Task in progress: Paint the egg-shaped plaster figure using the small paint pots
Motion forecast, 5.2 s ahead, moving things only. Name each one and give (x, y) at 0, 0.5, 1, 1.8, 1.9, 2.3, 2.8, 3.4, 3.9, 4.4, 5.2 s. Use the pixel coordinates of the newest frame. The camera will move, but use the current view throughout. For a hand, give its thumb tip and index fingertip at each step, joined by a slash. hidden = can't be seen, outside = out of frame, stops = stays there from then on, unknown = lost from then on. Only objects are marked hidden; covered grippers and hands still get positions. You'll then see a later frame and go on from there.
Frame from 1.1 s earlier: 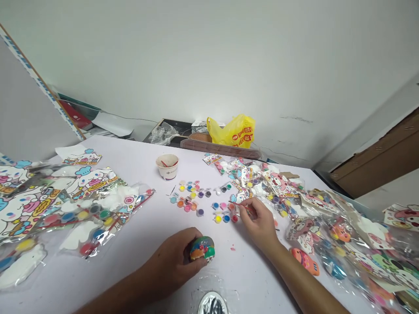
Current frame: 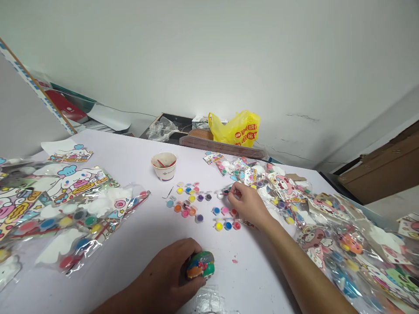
thin red paintbrush: (231, 192) (231, 193) (231, 193) (237, 260) (228, 266) stops
right hand: (232, 195)/(234, 199) (231, 196)/(232, 200) (231, 196)/(232, 199) (235, 257)/(236, 266) (227, 267)/(229, 278) stops

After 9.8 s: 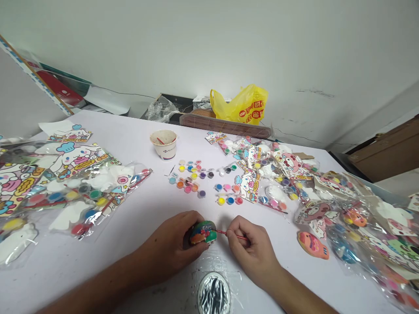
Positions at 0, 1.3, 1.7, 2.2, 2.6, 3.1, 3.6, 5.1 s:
painted egg-shaped plaster figure: (203, 233) (203, 232) (203, 232) (202, 229) (201, 228) (200, 225) (200, 226) (202, 229)
thin red paintbrush: (228, 234) (229, 234) (230, 233) (236, 228) (237, 225) (237, 226) (241, 218) (234, 168)
left hand: (205, 243)/(201, 240) (206, 242)/(200, 240) (208, 241)/(202, 238) (211, 238)/(202, 235) (210, 236)/(200, 234) (209, 236)/(199, 232) (208, 236)/(198, 234) (206, 239)/(198, 236)
right hand: (228, 233)/(234, 244) (228, 234)/(234, 245) (229, 232)/(235, 244) (235, 224)/(238, 238) (236, 222)/(235, 232) (235, 222)/(237, 234) (243, 214)/(243, 226) (233, 170)/(232, 174)

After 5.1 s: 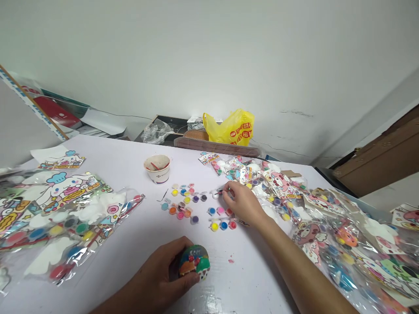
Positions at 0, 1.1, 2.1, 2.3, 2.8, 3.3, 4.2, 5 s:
thin red paintbrush: (227, 190) (228, 190) (226, 260) stops
right hand: (226, 193)/(225, 196) (228, 192)/(228, 196) (224, 258)/(226, 271) stops

